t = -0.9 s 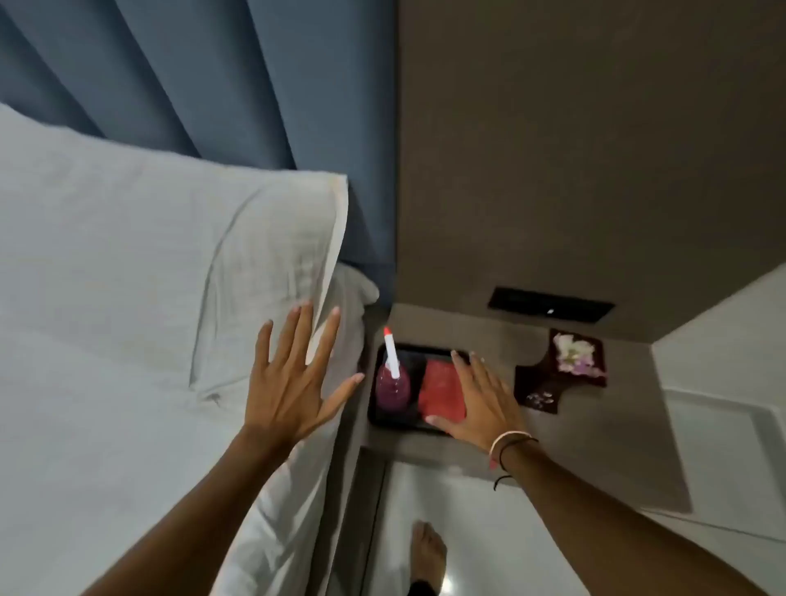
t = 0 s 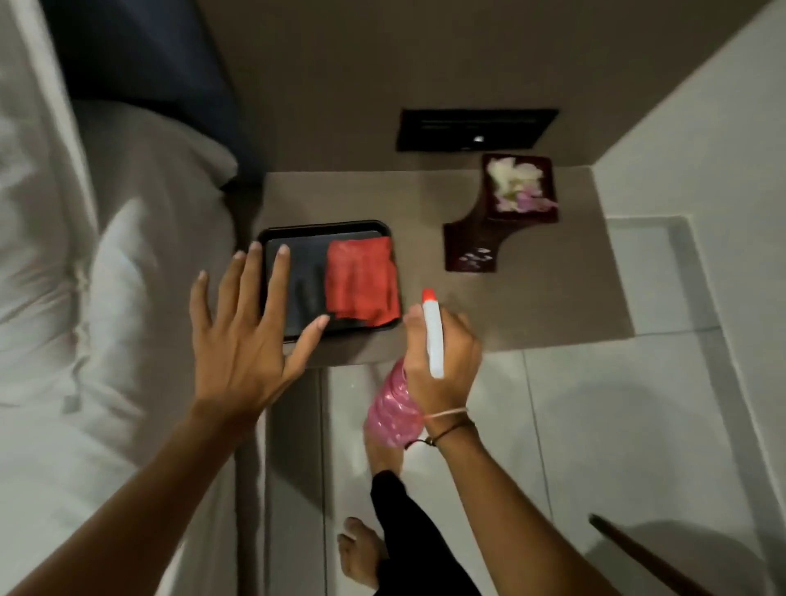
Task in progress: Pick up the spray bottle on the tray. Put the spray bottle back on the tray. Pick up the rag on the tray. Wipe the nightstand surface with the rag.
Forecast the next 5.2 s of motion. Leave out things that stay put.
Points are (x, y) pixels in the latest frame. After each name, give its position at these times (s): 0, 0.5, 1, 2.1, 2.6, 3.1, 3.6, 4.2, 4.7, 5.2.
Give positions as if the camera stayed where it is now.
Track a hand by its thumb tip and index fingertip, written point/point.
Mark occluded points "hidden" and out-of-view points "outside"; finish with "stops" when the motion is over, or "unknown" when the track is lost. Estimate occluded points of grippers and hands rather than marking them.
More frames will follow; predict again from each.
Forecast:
pink spray bottle with white trigger head: (405, 393) (475, 398) (391, 327) (282, 287) stops
red folded rag: (362, 281) (362, 281) (362, 281) (364, 282) (370, 292) (422, 329) (484, 373) (489, 256) (472, 313) (442, 316)
dark red vase with flowers: (497, 217) (497, 217) (497, 217) (497, 217) (497, 217) (497, 217) (505, 220) (486, 222) (484, 226) (482, 218)
left hand: (313, 313)/(271, 250) (359, 349)/(327, 294) (256, 319)/(207, 258) (364, 296)/(335, 259) (366, 283)/(345, 280) (450, 249)/(431, 228) (539, 230)/(563, 178) (537, 203)/(545, 169) (536, 204)/(545, 173) (532, 195)/(545, 164)
right hand: (417, 308)/(414, 334) (483, 312)/(477, 333) (367, 259)/(372, 275) (398, 286)/(406, 272) (400, 286)/(398, 276) unknown

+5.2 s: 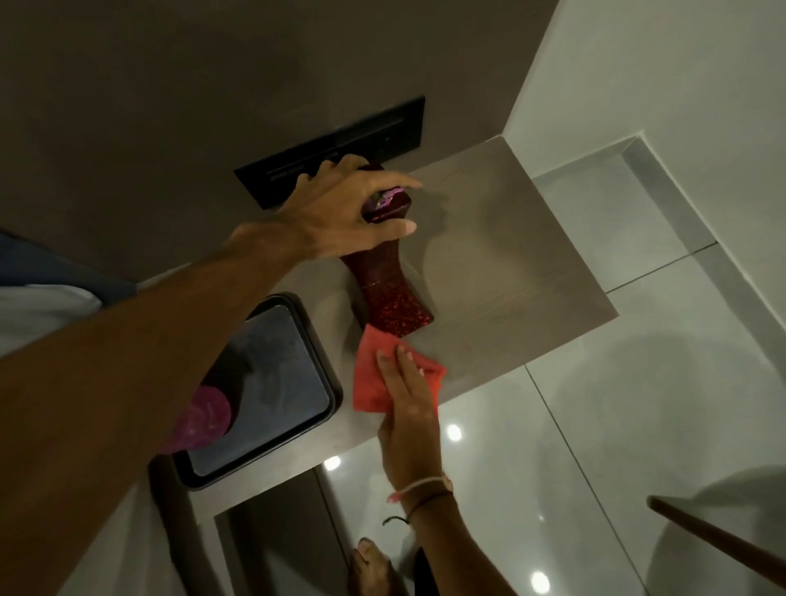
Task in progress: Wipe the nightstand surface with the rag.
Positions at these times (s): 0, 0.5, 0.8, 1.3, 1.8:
red folded rag: (391, 372) (426, 327) (398, 386) (371, 378) (275, 373)
dark red vase with flowers: (382, 258) (356, 233) (390, 245) (398, 257) (398, 257)
left hand: (413, 227)/(420, 179) (385, 184)/(389, 133) (433, 233)/(441, 171) (323, 253)/(279, 215) (258, 389)/(254, 371)
right hand: (377, 403)/(389, 352) (401, 351)/(394, 306) (410, 394)/(397, 382) (379, 358)/(371, 334) (308, 371)/(299, 333)

